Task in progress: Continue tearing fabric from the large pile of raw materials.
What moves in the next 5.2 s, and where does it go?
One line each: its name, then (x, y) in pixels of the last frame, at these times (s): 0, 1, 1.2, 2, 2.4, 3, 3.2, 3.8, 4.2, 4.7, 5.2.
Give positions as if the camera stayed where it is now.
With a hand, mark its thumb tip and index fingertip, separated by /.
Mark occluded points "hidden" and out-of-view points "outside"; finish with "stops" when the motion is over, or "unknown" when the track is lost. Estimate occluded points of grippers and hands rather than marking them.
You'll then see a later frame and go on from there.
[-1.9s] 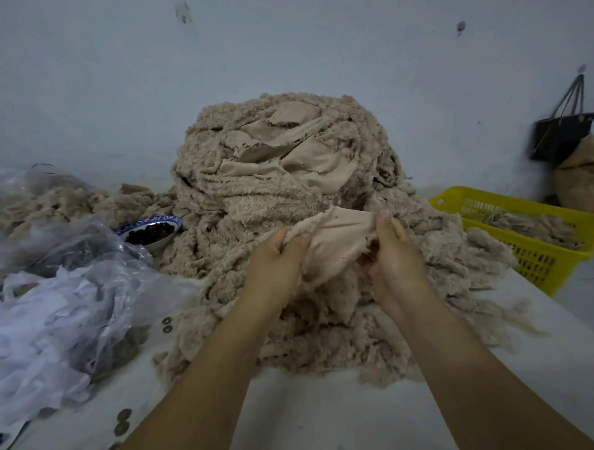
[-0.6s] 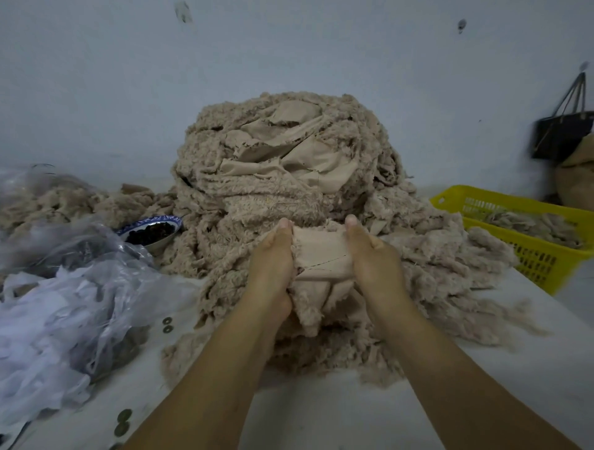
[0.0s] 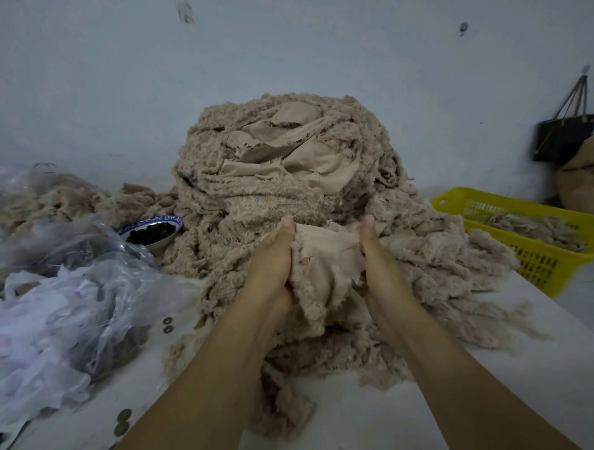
beige plush fabric sheet: (311, 329) (300, 324) (312, 336) (312, 336) (312, 336) (312, 336) (312, 336) (312, 336) (312, 336) (328, 338) (317, 340)
beige plush fabric piece: (325, 260) (260, 222) (301, 231) (313, 240) (324, 254) (352, 255) (354, 253) (353, 254) (352, 287) (513, 252) hidden
left hand: (293, 219)/(312, 229) (255, 194)/(274, 200) (292, 210)/(310, 216) (289, 224)/(301, 217) (302, 216)/(336, 225) (351, 275)/(343, 286) (329, 269)/(331, 271) (320, 248)/(334, 249) (344, 270)/(355, 287) (322, 304)/(325, 309) (329, 295)/(316, 288)
right hand: (364, 215)/(332, 235) (379, 237)/(368, 245) (355, 234)/(352, 248) (341, 253)/(342, 261) (330, 235)/(331, 241) (368, 225)/(360, 230) (377, 231)/(368, 231) (380, 233)/(371, 232) (340, 269)/(330, 278) (345, 263)/(340, 273) (347, 276)/(340, 285)

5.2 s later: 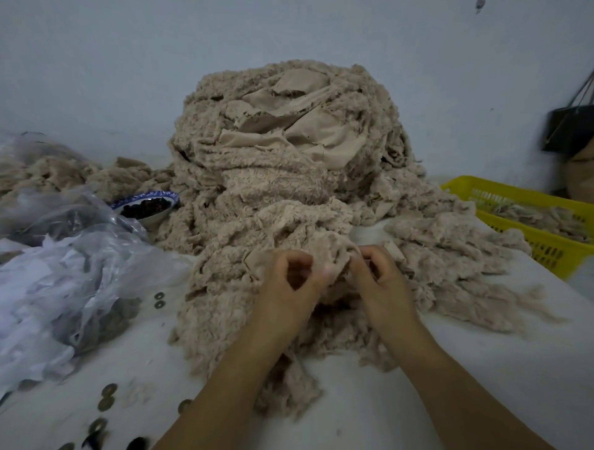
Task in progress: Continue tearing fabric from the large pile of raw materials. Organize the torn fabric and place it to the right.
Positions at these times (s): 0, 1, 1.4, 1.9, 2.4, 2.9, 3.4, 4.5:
beige plush fabric sheet: (320, 302) (317, 344) (309, 341) (316, 342) (315, 345) (319, 344) (314, 347) (340, 330)
beige plush fabric piece: (331, 255) (323, 280) (310, 267) (323, 285) (322, 269) (323, 279) (302, 285) (313, 288)
left hand: (331, 268)/(317, 263) (309, 269)/(326, 265) (300, 263)/(308, 264) (322, 272)/(320, 278) (308, 267)/(332, 271) (294, 261)/(316, 259) (265, 250)/(303, 262) (323, 274)/(333, 274)
right hand: (351, 252)/(343, 261) (347, 251)/(332, 266) (312, 281)/(308, 288) (334, 261)/(326, 277) (321, 262)/(320, 262) (358, 245)/(339, 245) (337, 266)/(315, 267) (379, 249)/(373, 256)

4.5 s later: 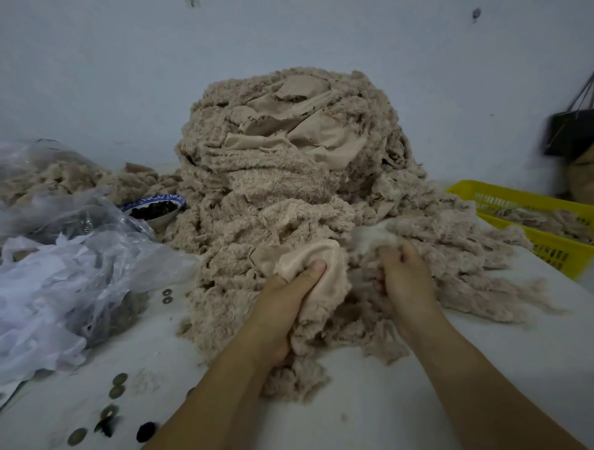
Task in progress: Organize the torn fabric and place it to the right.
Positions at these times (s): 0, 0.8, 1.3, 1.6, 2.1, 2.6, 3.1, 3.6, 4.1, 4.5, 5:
beige plush fabric sheet: (343, 315) (339, 330) (344, 327) (346, 321) (338, 308) (321, 332) (325, 310) (316, 315) stops
beige plush fabric piece: (317, 278) (334, 294) (330, 297) (328, 298) (291, 305) (294, 276) (347, 250) (312, 270) (324, 259) (314, 267) (314, 266)
left hand: (327, 264)/(337, 264) (341, 296)/(350, 293) (327, 295)/(346, 294) (325, 303)/(342, 293) (312, 279)/(305, 282) (263, 238)/(311, 237) (324, 283)/(320, 252) (283, 248)/(317, 248) (332, 266)/(325, 250) (295, 249)/(318, 252) (301, 249)/(321, 253)
right hand: (381, 243)/(376, 250) (354, 237)/(334, 245) (337, 249)/(354, 284) (353, 240)/(371, 281) (413, 233)/(414, 268) (311, 273)/(307, 293) (383, 227)/(366, 234) (344, 239)/(325, 247) (352, 239)/(344, 259) (323, 259)/(311, 256) (326, 269)/(316, 261)

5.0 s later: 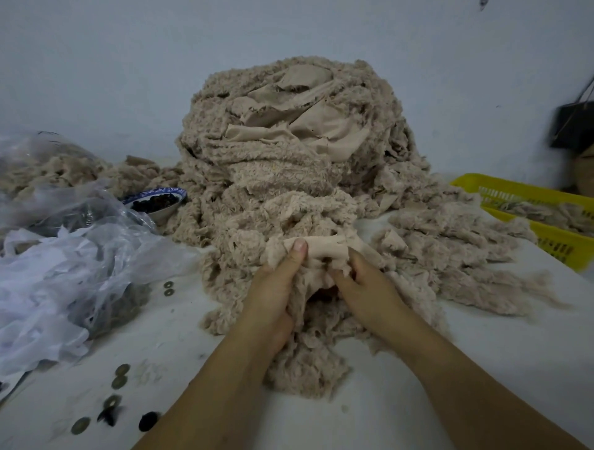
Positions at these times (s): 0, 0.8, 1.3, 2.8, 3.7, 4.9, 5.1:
beige plush fabric sheet: (320, 306) (330, 307) (329, 306) (315, 347) (315, 347) (307, 299) (319, 324)
beige plush fabric piece: (316, 258) (334, 253) (365, 241) (308, 268) (326, 286) (293, 248) (297, 245)
left hand: (302, 241)/(323, 245) (330, 252)/(354, 269) (307, 242)/(328, 283) (290, 244)/(309, 233) (320, 269)/(335, 259) (273, 237)/(281, 256) (283, 238)/(299, 237)
right hand: (328, 261)/(317, 253) (332, 239)/(321, 264) (374, 230)/(371, 225) (330, 275)/(318, 276) (349, 229)/(319, 251) (362, 239)/(359, 249) (336, 248)/(340, 231)

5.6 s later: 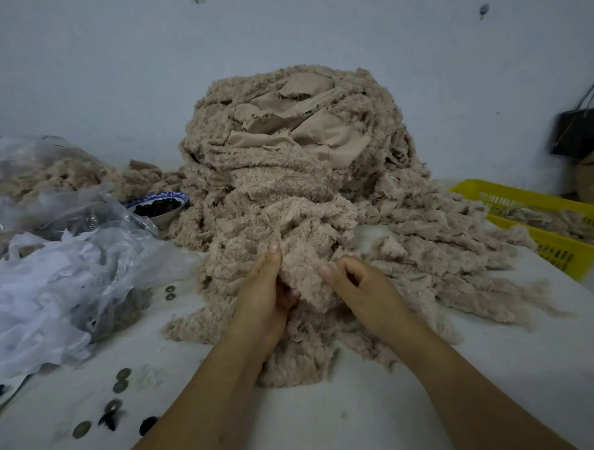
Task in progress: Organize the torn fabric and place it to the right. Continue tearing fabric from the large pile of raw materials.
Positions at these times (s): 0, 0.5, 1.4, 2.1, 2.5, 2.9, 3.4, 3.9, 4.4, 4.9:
beige plush fabric piece: (308, 264) (376, 261) (321, 274) (316, 283) (330, 271) (299, 259) (332, 277) (335, 265) (300, 259) (337, 276)
left hand: (281, 243)/(301, 246) (325, 262)/(339, 298) (313, 255)/(325, 259) (299, 252)/(314, 265) (328, 267)/(325, 294) (275, 242)/(294, 237) (325, 266)/(325, 268) (326, 270)/(326, 267) (265, 243)/(286, 241) (337, 275)/(342, 281)
right hand: (321, 267)/(343, 289) (357, 245)/(338, 261) (335, 260)/(335, 276) (333, 267)/(325, 276) (351, 247)/(332, 257) (344, 260)/(321, 273) (357, 245)/(336, 252) (370, 233)/(352, 248) (312, 280)/(319, 280) (355, 241)/(338, 241)

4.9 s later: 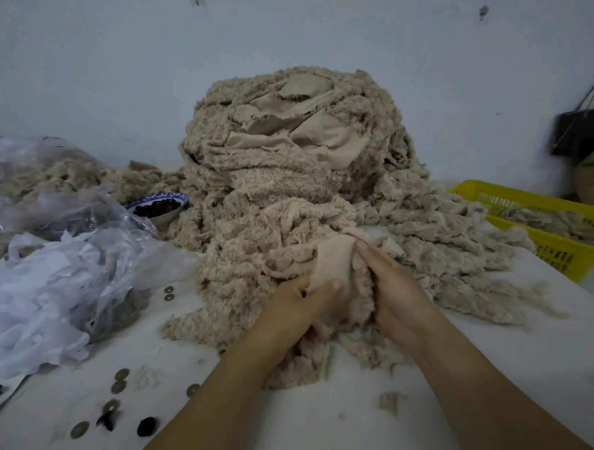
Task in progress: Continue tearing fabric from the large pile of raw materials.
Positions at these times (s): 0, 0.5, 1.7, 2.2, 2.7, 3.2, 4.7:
beige plush fabric sheet: (311, 343) (311, 343) (313, 307) (318, 307) (315, 309) (315, 316) (321, 311)
beige plush fabric piece: (336, 276) (333, 274) (501, 218) hidden hidden hidden hidden
left hand: (335, 276)/(340, 282) (318, 261)/(329, 255) (308, 276)/(293, 255) (312, 261)/(329, 260) (300, 253)/(311, 256) (336, 260)/(330, 270) (319, 273)/(319, 266)
right hand: (354, 243)/(337, 242) (361, 243)/(338, 252) (328, 280)/(326, 270) (318, 263)/(309, 271) (330, 260)/(340, 275) (318, 267)/(306, 269) (350, 270)/(339, 259)

